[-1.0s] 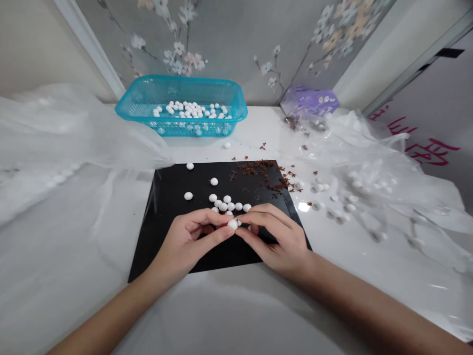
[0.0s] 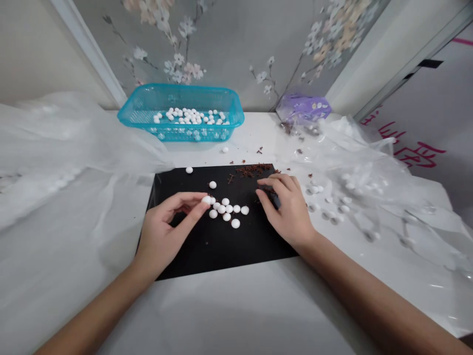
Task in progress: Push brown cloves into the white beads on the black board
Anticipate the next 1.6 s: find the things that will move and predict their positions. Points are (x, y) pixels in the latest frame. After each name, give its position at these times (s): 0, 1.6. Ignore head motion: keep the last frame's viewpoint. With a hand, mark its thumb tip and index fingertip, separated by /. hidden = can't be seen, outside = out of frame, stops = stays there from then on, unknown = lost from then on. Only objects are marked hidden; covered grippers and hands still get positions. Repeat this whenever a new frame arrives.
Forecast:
left hand: (205, 208)/(205, 202) (225, 237)/(228, 236)
right hand: (259, 193)/(254, 186) (233, 236)/(238, 244)

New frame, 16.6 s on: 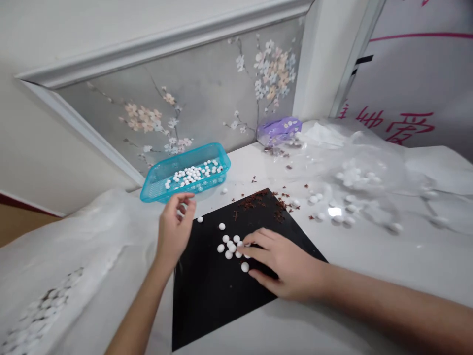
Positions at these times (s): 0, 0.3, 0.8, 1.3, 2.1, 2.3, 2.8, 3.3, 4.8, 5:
white bead: (200, 219) (203, 217) (208, 214) (259, 236) (257, 234) (257, 235) (256, 235) (255, 235) (221, 219) (221, 219)
brown clove: hidden hidden hidden (259, 218) (257, 223) (256, 229) (257, 230) hidden hidden hidden
left hand: (194, 205)/(191, 198) (202, 216)/(202, 214) (212, 216)/(209, 212) (264, 242)/(261, 236) (261, 240)/(256, 238) (260, 239)/(257, 237) (258, 241)/(257, 236) (257, 240)/(257, 236) (223, 193)/(227, 187) (228, 190)/(230, 187)
right hand: (255, 261)/(239, 247) (277, 206)/(272, 207) (277, 208)/(275, 214) (263, 216)/(262, 216) (260, 225)/(262, 228) (260, 227)/(260, 231) (262, 230)/(256, 232) (262, 235)/(257, 236) (273, 205)/(270, 211) (271, 206)/(266, 209)

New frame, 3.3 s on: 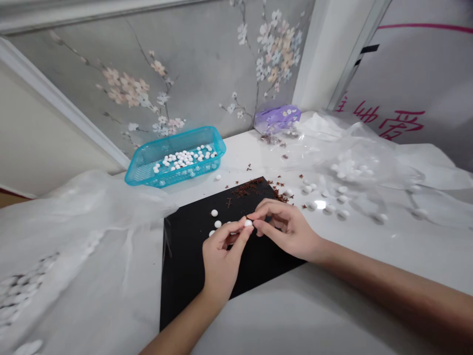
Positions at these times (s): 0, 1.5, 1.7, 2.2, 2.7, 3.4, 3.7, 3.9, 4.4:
white bead: (248, 223) (212, 207) (212, 207) hidden hidden hidden hidden hidden hidden
white bead: (217, 177) (217, 177) (218, 175) (238, 220) (242, 224) (248, 233) (246, 230) (241, 226) (244, 231)
left hand: (250, 228)/(249, 224) (216, 180)/(220, 174) (221, 178)/(223, 174) (239, 228)/(234, 220) (243, 230)/(241, 225) (248, 240)/(247, 235) (247, 236)/(245, 232) (242, 231)/(241, 228) (244, 237)/(242, 233)
right hand: (255, 222)/(251, 223) (267, 194)/(263, 200) (265, 194)/(260, 197) (249, 217)/(248, 220) (249, 218)/(248, 223) (249, 227)/(246, 229) (250, 225)/(249, 226) (248, 230)/(248, 225) (252, 239)/(252, 241)

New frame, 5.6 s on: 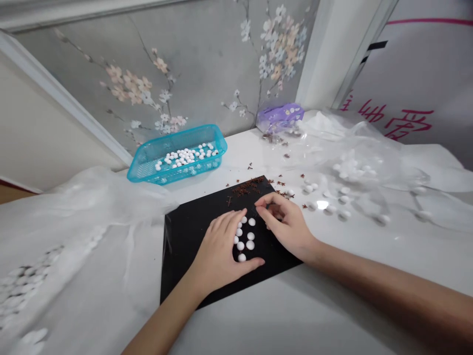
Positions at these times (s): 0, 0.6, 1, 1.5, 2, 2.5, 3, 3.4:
handful of white beads: (244, 238) (251, 232) (234, 227) (182, 165) (172, 155) stops
white bead: hidden hidden hidden (232, 226) (232, 226) (232, 226) (232, 226) (225, 203)
left hand: (258, 261)/(246, 213) (261, 226)/(256, 225) (242, 218)/(234, 219) (200, 156)/(191, 159) (177, 150)/(171, 151) (167, 233)/(181, 224) (228, 231)/(227, 226) (231, 200)/(225, 203)
right hand: (259, 207)/(258, 208) (262, 200)/(264, 201) (263, 202)/(264, 202) (260, 202)/(261, 204) (258, 202)/(259, 205) (259, 206)/(261, 207) (258, 205)/(260, 207) (256, 201)/(257, 204)

